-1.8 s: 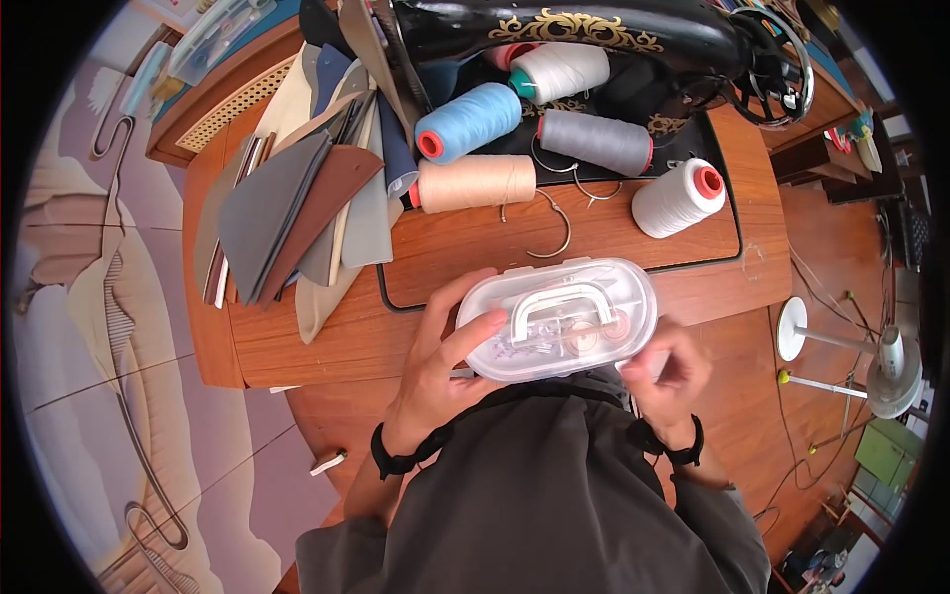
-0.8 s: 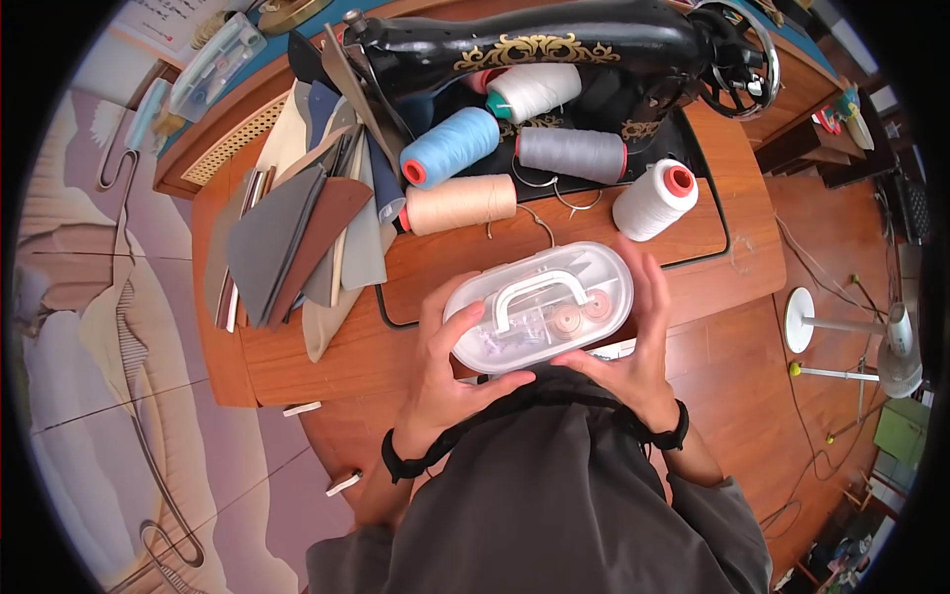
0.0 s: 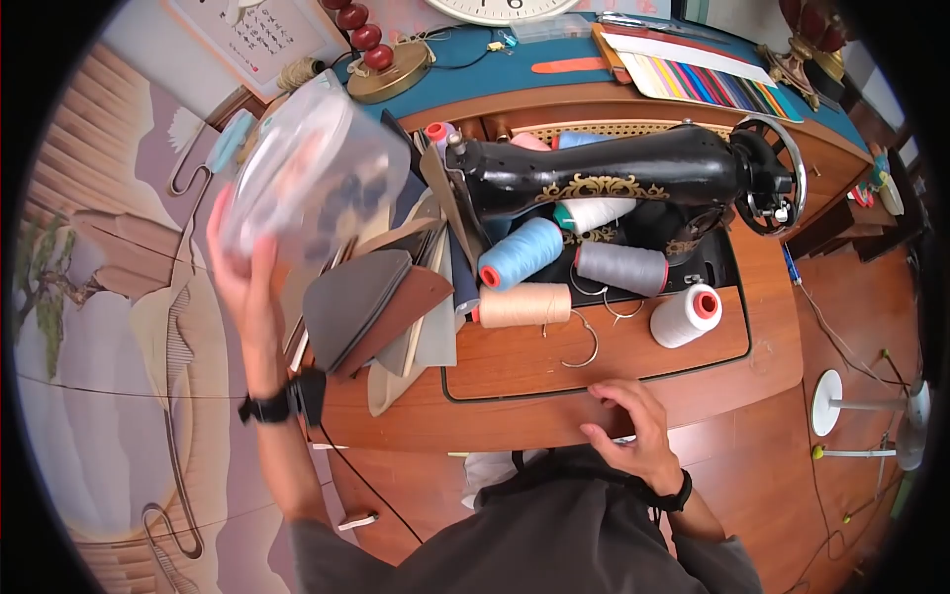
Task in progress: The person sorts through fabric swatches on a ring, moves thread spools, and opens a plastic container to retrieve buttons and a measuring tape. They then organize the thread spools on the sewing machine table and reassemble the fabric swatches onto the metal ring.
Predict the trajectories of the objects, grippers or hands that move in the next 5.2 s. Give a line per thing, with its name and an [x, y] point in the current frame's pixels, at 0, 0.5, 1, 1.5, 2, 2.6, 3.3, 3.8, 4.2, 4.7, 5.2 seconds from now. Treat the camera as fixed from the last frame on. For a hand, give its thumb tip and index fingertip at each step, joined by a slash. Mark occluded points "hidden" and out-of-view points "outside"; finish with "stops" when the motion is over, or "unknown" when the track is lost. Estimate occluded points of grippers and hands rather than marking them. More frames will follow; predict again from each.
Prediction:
clear plastic box with white handle: [315, 178] [457, 63] [469, 70] [464, 89] [464, 89] [464, 89] [464, 89] [464, 89] [464, 89] hidden hidden
large hinged metal ring: [585, 336] [585, 336] [585, 336] [585, 336] [585, 336] [577, 371] [580, 375] [576, 387] [578, 379] [584, 372] [585, 390]
stack of grey fabric swatches: [350, 301] [350, 301] [350, 301] [350, 301] [341, 305] [340, 312] [397, 365] [420, 376] [421, 377] [417, 378] [452, 415]
left hand: [273, 231]/[229, 189] [431, 74]/[400, 45] [422, 75]/[400, 48] [379, 316]/[369, 281] [388, 286]/[381, 272] [389, 302]/[378, 286] [433, 374]/[423, 366] [507, 399]/[504, 368] [514, 405]/[513, 354] [485, 390]/[492, 365] [509, 402]/[504, 389]
right hand: [586, 426]/[598, 389] [581, 421]/[587, 388] [580, 419]/[583, 389] [569, 366]/[565, 322] [575, 351]/[568, 329] [585, 348]/[581, 334] [584, 351]/[588, 345] [577, 362]/[574, 345] [592, 364]/[585, 349] [594, 363]/[594, 354] [582, 401]/[573, 372]

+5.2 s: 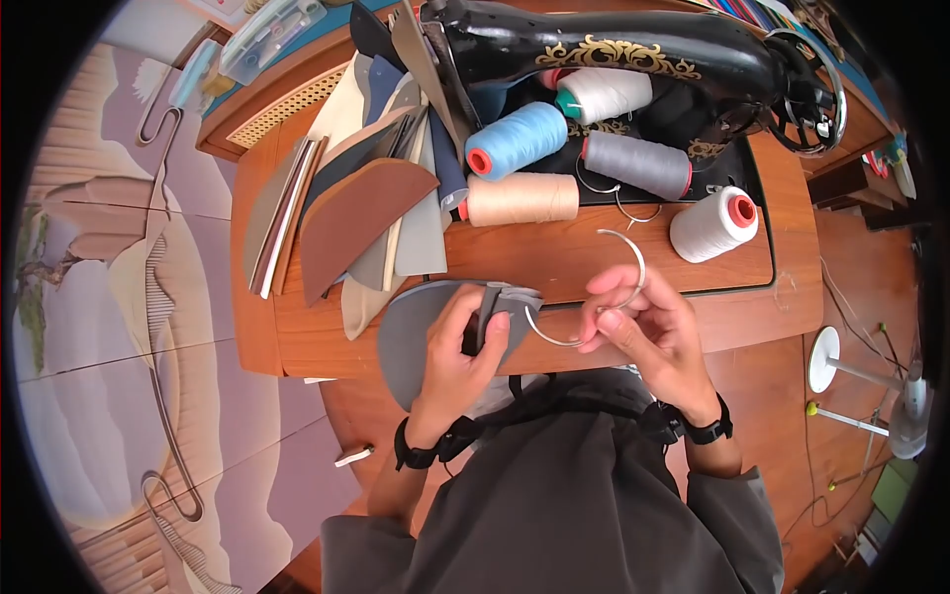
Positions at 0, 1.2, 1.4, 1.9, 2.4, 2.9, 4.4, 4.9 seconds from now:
large hinged metal ring: [601, 301] [586, 295] [592, 298] [586, 299] [575, 295] [578, 293] [571, 301] [568, 325]
left hand: [505, 316]/[499, 300] [513, 331]/[525, 321] [511, 337]/[524, 326] [505, 314]/[502, 294] [506, 320]/[511, 304] [500, 316]/[477, 263] [512, 361]/[523, 333] [513, 360]/[541, 343]
right hand: [600, 313]/[588, 277] [593, 300]/[588, 282] [592, 312]/[596, 303] [594, 312]/[601, 303] [585, 301]/[587, 285] [583, 299]/[591, 289] [584, 299]/[584, 282] [593, 327]/[602, 310]

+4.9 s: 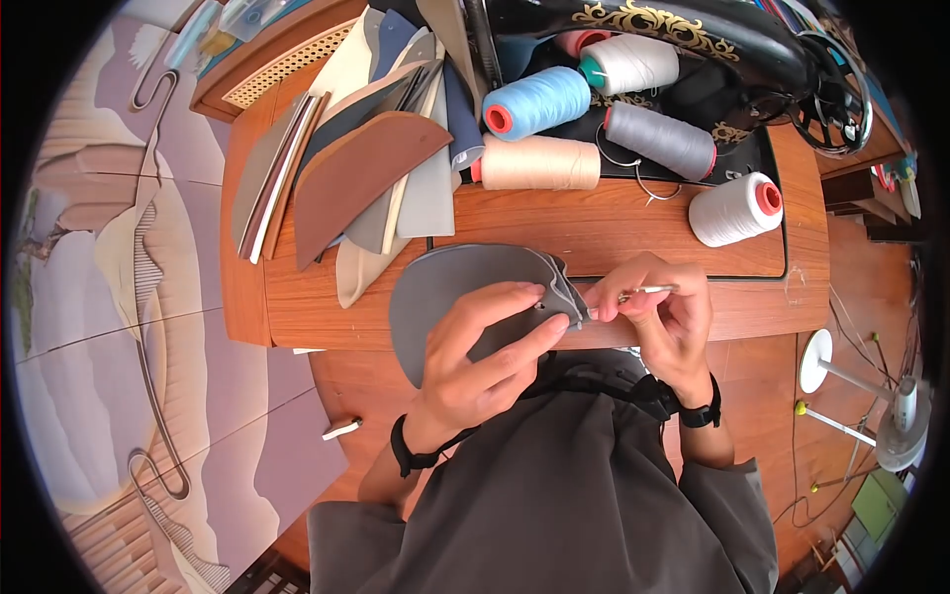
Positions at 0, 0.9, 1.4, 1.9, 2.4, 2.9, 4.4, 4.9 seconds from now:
large hinged metal ring: [623, 294] [600, 283] [598, 301] [562, 265] [577, 208] [483, 130] [512, 154] [504, 142]
stack of grey fabric swatches: [465, 304] [460, 303] [457, 302] [505, 290] [495, 286] [456, 257] [494, 261] [482, 259]
reddish-brown leather swatch: [361, 174] [361, 174] [361, 174] [361, 174] [361, 174] [323, 179] [379, 219] [414, 232]
left hand: [525, 335]/[562, 317] [512, 322]/[490, 291] [509, 315]/[502, 287] [548, 311]/[572, 287] [470, 257]/[470, 210] [377, 153]/[374, 135] [494, 241]/[446, 179] [390, 164]/[388, 149]
right hand: [619, 302]/[631, 285] [599, 300]/[624, 278] [588, 310]/[600, 286] [575, 328]/[592, 311] [565, 226]/[567, 194] [477, 142]/[474, 132] [490, 160]/[481, 128] [503, 152]/[498, 131]

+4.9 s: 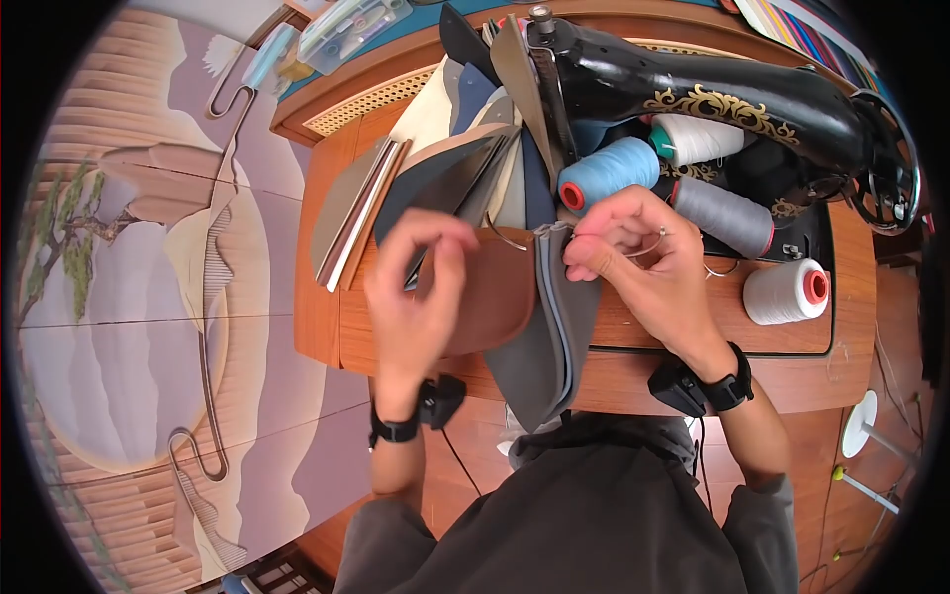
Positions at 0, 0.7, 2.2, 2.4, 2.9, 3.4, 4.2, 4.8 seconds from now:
large hinged metal ring: [574, 235] [572, 242] [561, 251] [564, 258] [569, 268] [574, 265] [565, 265] [565, 272]
reddish-brown leather swatch: [487, 294] [495, 295] [508, 301] [509, 301] [520, 311] [523, 311] [510, 315] [506, 316]
black fabric swatches: [430, 186] [457, 224] [447, 239] [450, 235] [454, 246] [448, 247] [451, 247] [464, 243]
left hand: [470, 241]/[469, 226] [440, 237]/[436, 197] [467, 263]/[465, 238] [469, 262]/[474, 235] [476, 289]/[493, 280] [466, 299]/[499, 286] [482, 285]/[466, 266] [473, 288]/[459, 262]
right hand: [573, 246]/[570, 222] [578, 243]/[561, 227] [573, 257]/[562, 247] [573, 258]/[560, 250] [573, 264]/[560, 256] [571, 267]/[562, 258] [569, 260]/[560, 255] [570, 267]/[557, 262]

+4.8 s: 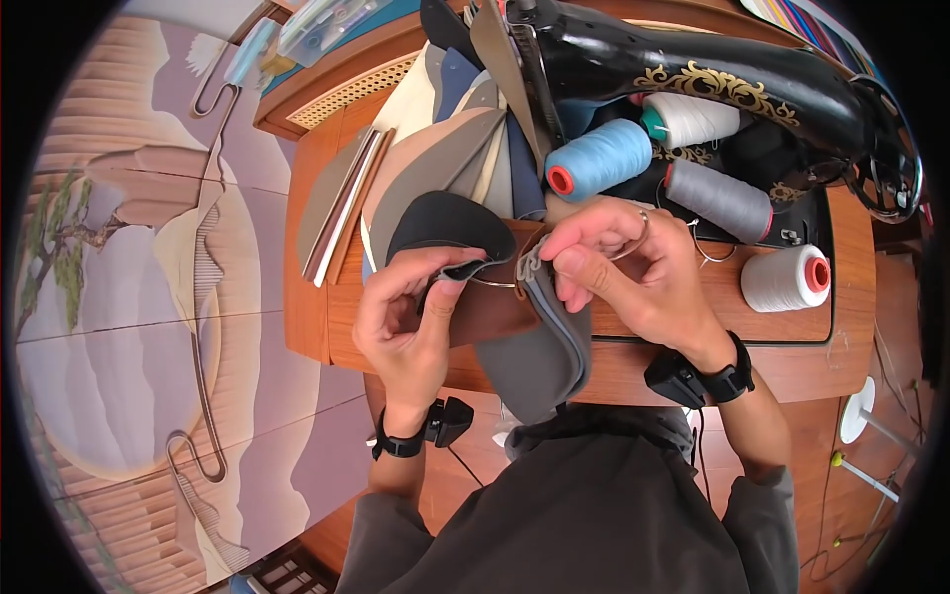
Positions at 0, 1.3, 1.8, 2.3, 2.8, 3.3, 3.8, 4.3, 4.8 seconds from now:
large hinged metal ring: [552, 261] [559, 243] [563, 237] [614, 219] [531, 227] [576, 146] [591, 163] [566, 182] [562, 224]
stack of grey fabric swatches: [539, 349] [532, 346] [540, 341] [556, 296] [546, 328] [531, 283] [536, 288] [536, 293] [534, 312]
reddish-brown leather swatch: [493, 307] [508, 313] [523, 301] [538, 288] [502, 314] [491, 265] [503, 256] [487, 230] [498, 226]
black fabric swatches: [445, 233] [436, 252] [443, 260] [480, 262] [488, 330] [469, 298] [479, 287] [466, 288] [463, 321]
taupe and tan fabric swatches: [427, 160] [427, 160] [427, 160] [427, 160] [427, 160] [386, 187] [400, 182] [429, 175] [472, 171]
left hand: [456, 280]/[440, 254] [499, 302]/[482, 282] [498, 283]/[476, 270] [552, 330]/[473, 257] [532, 405]/[507, 333] [465, 172]/[455, 138] [448, 150]/[451, 126] [407, 200]/[405, 145] [450, 189]/[454, 140]
right hand: [557, 255]/[544, 251] [559, 237]/[533, 239] [576, 229]/[537, 219] [629, 221]/[574, 172] [555, 219]/[515, 183] [591, 142]/[544, 117] [610, 155]/[558, 125] [571, 193]/[552, 170] [577, 205]/[544, 216]

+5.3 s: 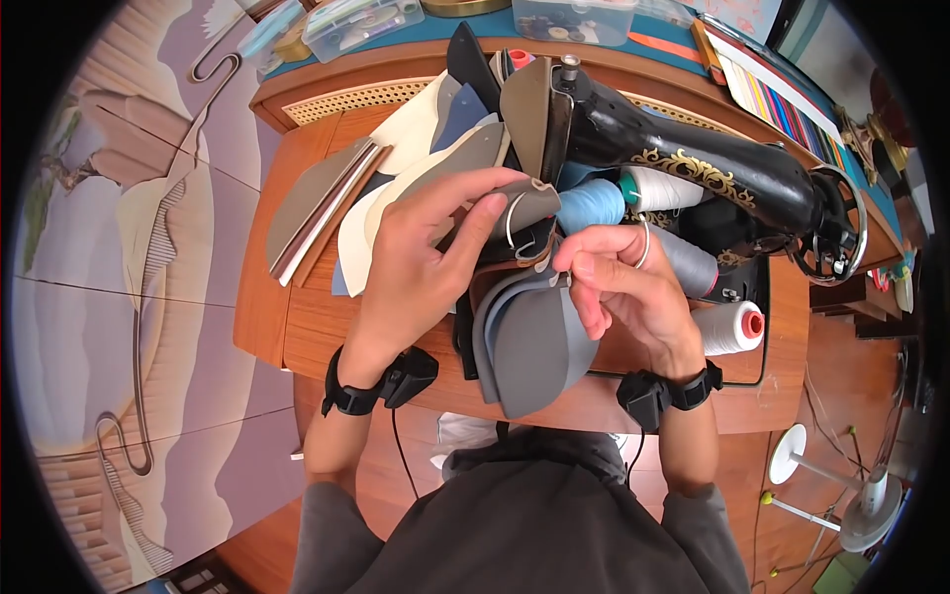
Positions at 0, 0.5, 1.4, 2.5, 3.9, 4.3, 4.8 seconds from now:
large hinged metal ring: [566, 275] [580, 270] [580, 249] [580, 250] [579, 331] [585, 328] [579, 320]
reddish-brown leather swatch: [520, 263] [505, 289] hidden hidden [500, 315] [523, 321] [513, 321]
black fabric swatches: [466, 327] [468, 329] [469, 348] [478, 314] [484, 328] [507, 333] [496, 335]
taupe and tan fabric swatches: [512, 212] [499, 230] [487, 255] [449, 248] [470, 291] [474, 303] [499, 286]
left hand: [497, 200]/[510, 172] [500, 216]/[516, 200] [481, 265]/[509, 246] [538, 310]/[513, 232] [512, 347]/[466, 282] [516, 354]/[479, 291] [536, 349]/[504, 281]
right hand: [579, 255]/[551, 269] [593, 252]/[565, 260] [577, 239]/[574, 237] [589, 243]/[568, 242] [592, 317]/[594, 283] [580, 303]/[587, 303] [560, 322]/[568, 246]

